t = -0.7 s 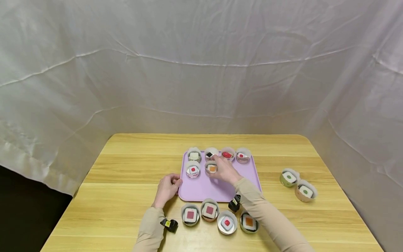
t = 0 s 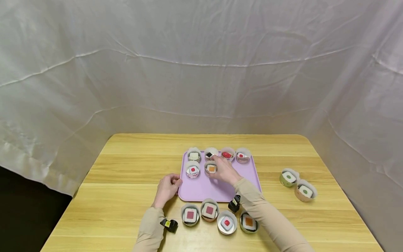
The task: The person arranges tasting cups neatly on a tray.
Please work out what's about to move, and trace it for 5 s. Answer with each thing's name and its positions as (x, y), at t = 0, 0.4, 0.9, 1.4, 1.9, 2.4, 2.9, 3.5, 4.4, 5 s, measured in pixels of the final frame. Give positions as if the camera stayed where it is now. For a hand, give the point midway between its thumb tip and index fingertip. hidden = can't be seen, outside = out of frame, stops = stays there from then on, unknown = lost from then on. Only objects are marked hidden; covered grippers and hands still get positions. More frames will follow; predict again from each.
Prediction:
right hand: (210, 169) (210, 169) (212, 168) (219, 167) (237, 165) (274, 168) (283, 170) (286, 178) stops

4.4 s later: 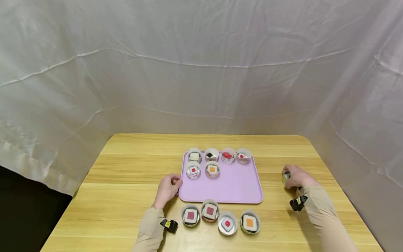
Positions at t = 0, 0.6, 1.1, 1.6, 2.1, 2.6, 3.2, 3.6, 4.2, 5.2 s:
green tasting cup with green-dotted sushi piece: (289, 178) (289, 177) (289, 174) (285, 170) (281, 168) (272, 167) (259, 167) (253, 168) (245, 168) (233, 168)
right hand: (287, 180) (286, 178) (287, 174) (283, 170) (277, 167) (268, 165) (256, 167) (251, 167) (243, 168) (232, 168)

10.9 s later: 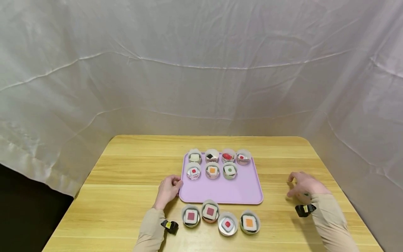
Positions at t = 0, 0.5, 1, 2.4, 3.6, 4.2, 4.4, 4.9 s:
tan tasting cup with green-dotted sushi piece: (305, 194) (304, 193) (304, 192) (298, 183) (286, 171) (277, 168) (274, 167) (265, 167)
right hand: (290, 189) (294, 192) (299, 193) (295, 185) (282, 169) (275, 166) (272, 166) (262, 167)

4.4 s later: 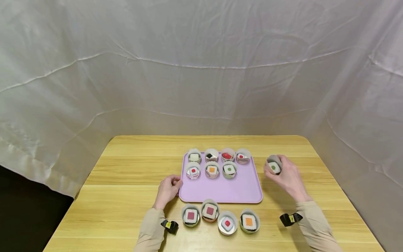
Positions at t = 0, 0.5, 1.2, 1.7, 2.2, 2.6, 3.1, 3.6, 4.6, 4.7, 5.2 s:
tan tasting cup with green-dotted sushi piece: (273, 166) (264, 166) (255, 166) (252, 166) (249, 168) stops
right hand: (271, 165) (261, 166) (254, 166) (250, 167) (247, 167) (248, 168) (247, 169) (246, 169) (246, 166) (247, 166) (247, 170)

